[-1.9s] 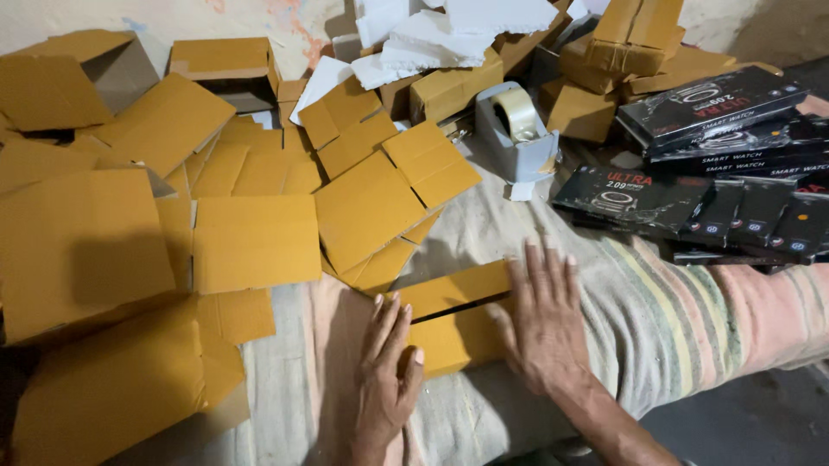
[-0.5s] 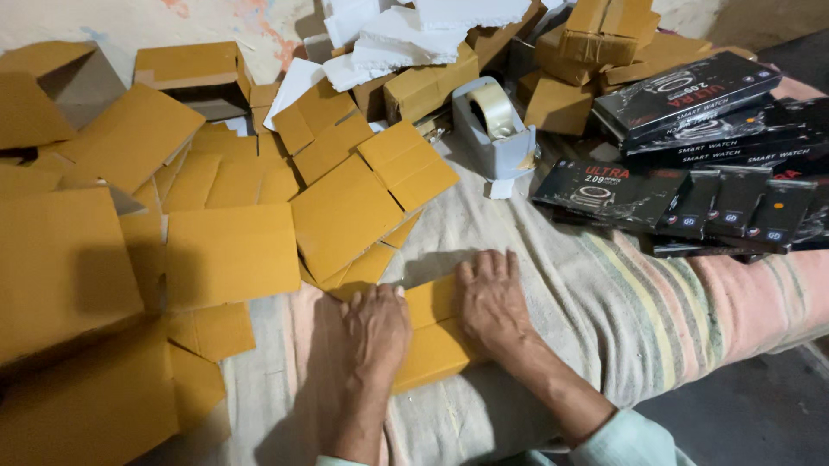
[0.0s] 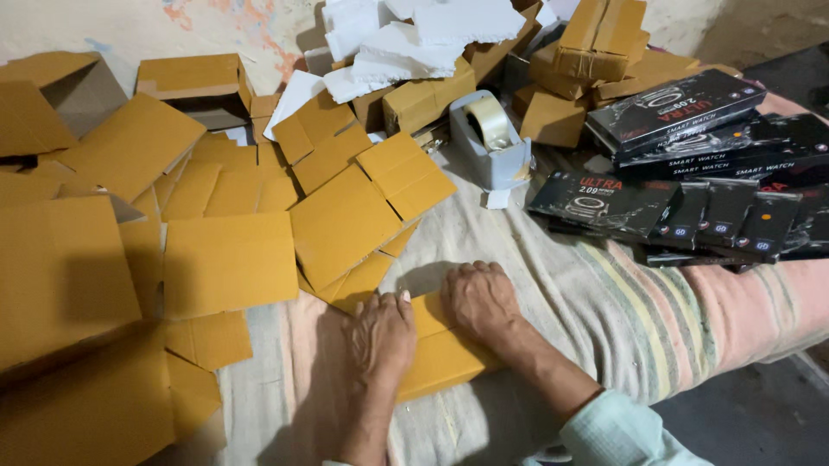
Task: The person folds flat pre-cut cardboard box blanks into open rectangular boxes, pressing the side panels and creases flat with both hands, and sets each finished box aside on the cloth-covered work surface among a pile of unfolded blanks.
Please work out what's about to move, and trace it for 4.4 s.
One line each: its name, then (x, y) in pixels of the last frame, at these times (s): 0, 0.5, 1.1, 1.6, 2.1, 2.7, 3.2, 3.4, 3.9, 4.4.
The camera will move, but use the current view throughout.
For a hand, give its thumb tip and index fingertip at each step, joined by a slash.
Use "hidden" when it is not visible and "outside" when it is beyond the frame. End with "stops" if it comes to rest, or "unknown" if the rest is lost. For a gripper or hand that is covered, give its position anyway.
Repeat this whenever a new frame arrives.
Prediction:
left hand: (403, 296)/(395, 308) (393, 302)/(386, 312) (399, 304)/(396, 293) (401, 305)/(398, 307) (412, 307)/(408, 310) (419, 313)/(414, 299) (446, 433)/(419, 326) (441, 425)/(403, 325) (454, 414)/(416, 323) (441, 413)/(416, 328)
right hand: (447, 293)/(454, 289) (447, 293)/(452, 285) (421, 310)/(431, 297) (459, 302)/(468, 292) (454, 301)/(461, 292) (429, 313)/(439, 303) (427, 418)/(434, 316) (433, 417)/(420, 314) (446, 417)/(436, 322) (447, 415)/(432, 317)

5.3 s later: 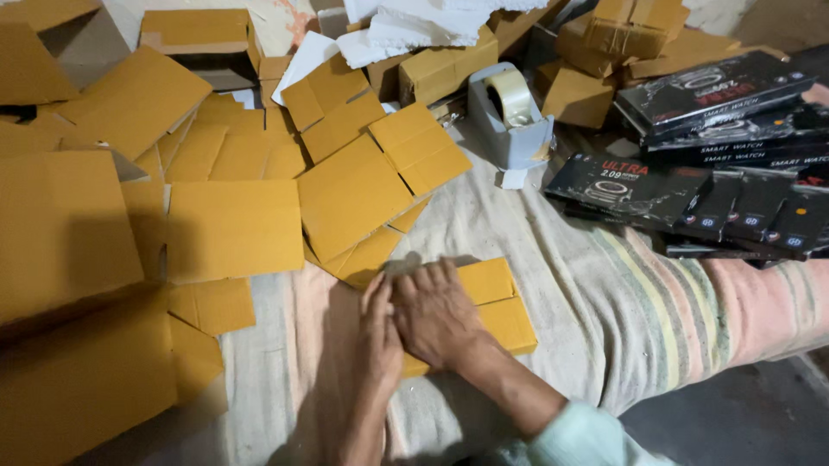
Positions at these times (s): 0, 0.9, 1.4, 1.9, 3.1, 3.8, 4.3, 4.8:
left hand: (390, 313)/(392, 280) (425, 339)/(405, 304) (466, 266)/(450, 271) (458, 261)/(450, 276) (399, 280)/(396, 276) (406, 280)/(404, 281) (401, 277)/(399, 270) (453, 376)/(422, 296)
right hand: (396, 316)/(403, 283) (475, 318)/(489, 268) (485, 316)/(501, 267) (483, 312)/(502, 264) (404, 280)/(419, 278) (429, 291)/(438, 285) (405, 362)/(415, 278) (469, 378)/(473, 270)

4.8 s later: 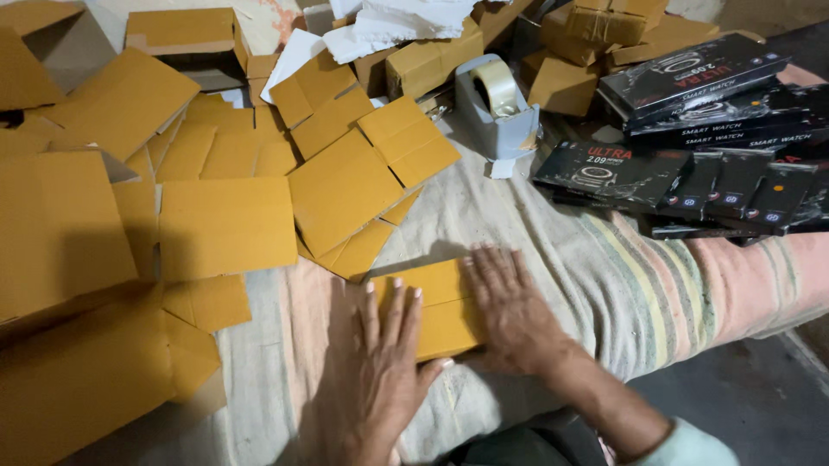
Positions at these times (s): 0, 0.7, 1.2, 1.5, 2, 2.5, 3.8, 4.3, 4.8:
yellow-brown folding cardboard box blank: (370, 175) (370, 175) (370, 175) (370, 175) (370, 175) (370, 175) (370, 175) (375, 174) (400, 183)
left hand: (448, 363)/(415, 285) (404, 298)/(387, 287) (397, 281)/(376, 273) (415, 279)/(379, 275) (436, 278)/(389, 266) (402, 297)/(365, 288) (360, 332)/(373, 311) (424, 337)/(422, 324) (400, 342)/(377, 317)
right hand: (464, 364)/(464, 259) (445, 312)/(469, 254) (459, 278)/(467, 232) (428, 282)/(449, 252) (466, 276)/(488, 235) (482, 294)/(515, 251) (306, 421)/(294, 387) (452, 155)/(475, 147) (492, 181)/(488, 183)

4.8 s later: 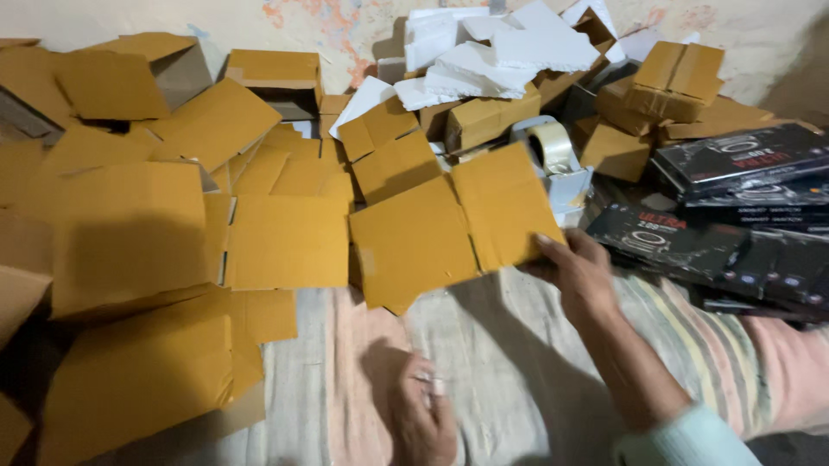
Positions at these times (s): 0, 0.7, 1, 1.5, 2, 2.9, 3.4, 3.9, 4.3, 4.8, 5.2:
yellow-brown folding cardboard box blank: (453, 227) (465, 324) (493, 325) (482, 312) (480, 320) (476, 317) (485, 333) (485, 333) (484, 341) (490, 343) (478, 343)
left hand: (437, 381)/(417, 353) (359, 352)/(376, 328) (404, 358)/(392, 299) (515, 370)/(476, 338) (495, 327)/(482, 288) (428, 349)/(416, 315) (446, 352)/(437, 353) (452, 334)/(393, 278) (449, 345)/(406, 304) (424, 356)/(398, 314) (426, 355)/(407, 317)
right hand: (544, 235)/(538, 236) (571, 320)/(549, 295) (578, 288)/(553, 259) (533, 389)/(557, 321) (530, 375)/(575, 306) (522, 371)/(545, 279) (552, 345)/(538, 340) (553, 343)/(578, 268) (551, 313)/(556, 281) (444, 345)/(474, 278) (481, 320)/(506, 271)

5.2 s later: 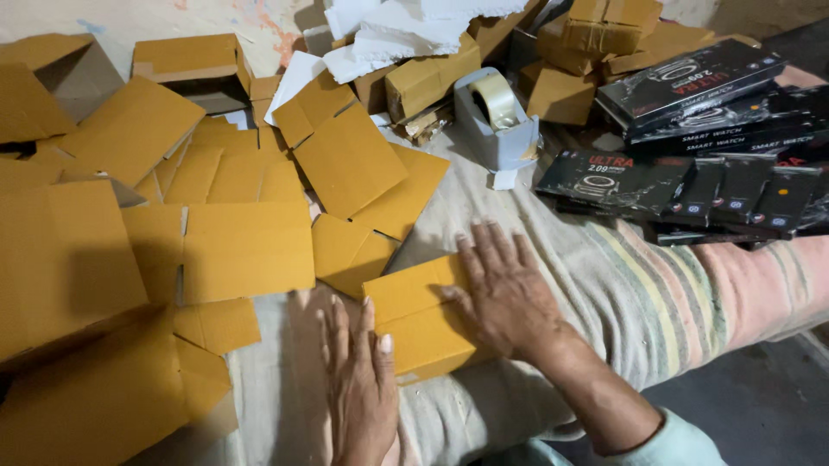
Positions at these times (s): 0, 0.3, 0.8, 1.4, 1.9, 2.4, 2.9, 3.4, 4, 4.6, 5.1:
left hand: (386, 337)/(365, 300) (445, 281)/(423, 245) (392, 273)/(381, 283) (412, 266)/(404, 278) (403, 268)/(399, 279) (414, 266)/(404, 284) (412, 261)/(404, 278) (416, 270)/(407, 283) (417, 265)/(408, 278) (416, 270)/(405, 284) (406, 267)/(397, 277)
right hand: (439, 292)/(459, 237) (462, 282)/(472, 235) (466, 273)/(472, 260) (447, 269)/(460, 259) (425, 288)/(431, 280) (439, 270)/(450, 262) (442, 260)/(453, 259) (437, 282)/(448, 268) (454, 277)/(457, 264) (438, 272)/(451, 267) (456, 261)/(465, 258)

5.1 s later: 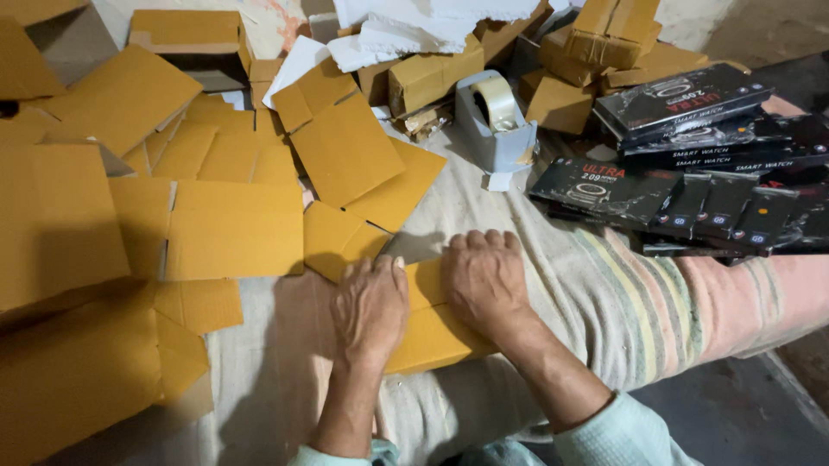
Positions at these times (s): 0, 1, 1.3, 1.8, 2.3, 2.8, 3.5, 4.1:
left hand: (399, 260)/(389, 269) (412, 265)/(403, 274) (400, 274)/(379, 244) (408, 297)/(386, 257) (461, 368)/(408, 287) (427, 381)/(387, 291) (432, 371)/(381, 298) (439, 350)/(417, 298)
right hand: (449, 258)/(458, 255) (444, 266)/(450, 255) (466, 265)/(474, 224) (438, 292)/(446, 238) (443, 337)/(430, 274) (488, 337)/(467, 269) (488, 338)/(485, 266) (453, 347)/(438, 290)

